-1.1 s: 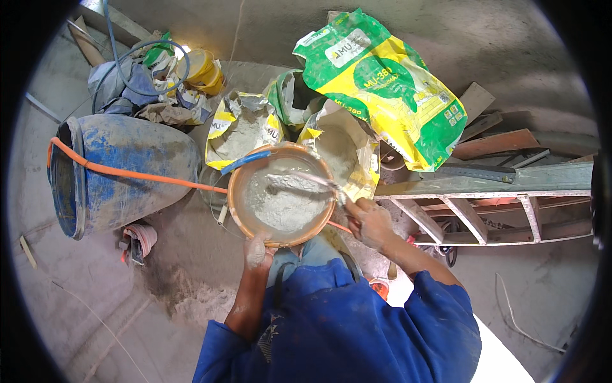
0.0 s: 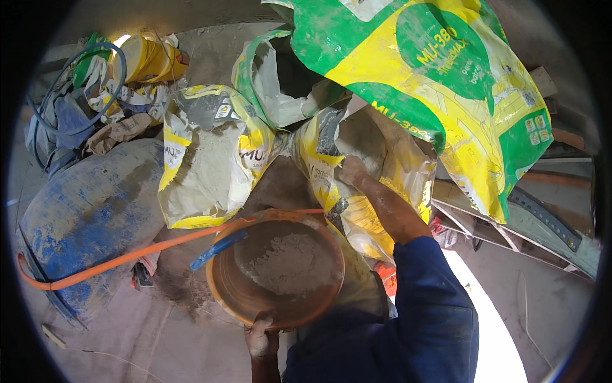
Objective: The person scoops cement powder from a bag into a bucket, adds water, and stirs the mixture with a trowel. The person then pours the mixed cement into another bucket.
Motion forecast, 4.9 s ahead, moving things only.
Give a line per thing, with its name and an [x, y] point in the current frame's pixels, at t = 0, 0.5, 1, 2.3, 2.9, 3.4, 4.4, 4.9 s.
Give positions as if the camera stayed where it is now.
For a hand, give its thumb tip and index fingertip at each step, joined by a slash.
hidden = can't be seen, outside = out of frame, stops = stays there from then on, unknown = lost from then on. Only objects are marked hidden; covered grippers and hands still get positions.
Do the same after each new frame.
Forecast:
metal trowel with wooden handle: hidden [344, 179] [381, 177] [380, 214] hidden hidden [369, 169] [347, 248]
left hand: [269, 322]/[261, 303] [260, 320]/[255, 303] [265, 313]/[257, 292] [272, 303]/[267, 284] [277, 316]/[268, 298] [274, 318]/[266, 302] [260, 319]/[252, 300] [261, 305]/[253, 285]
right hand: [340, 171]/[341, 164] [340, 187]/[341, 182] [394, 222]/[393, 208] [403, 277]/[406, 254] [372, 178]/[374, 178] [348, 178]/[349, 177] [380, 215]/[386, 193] [376, 299]/[380, 269]

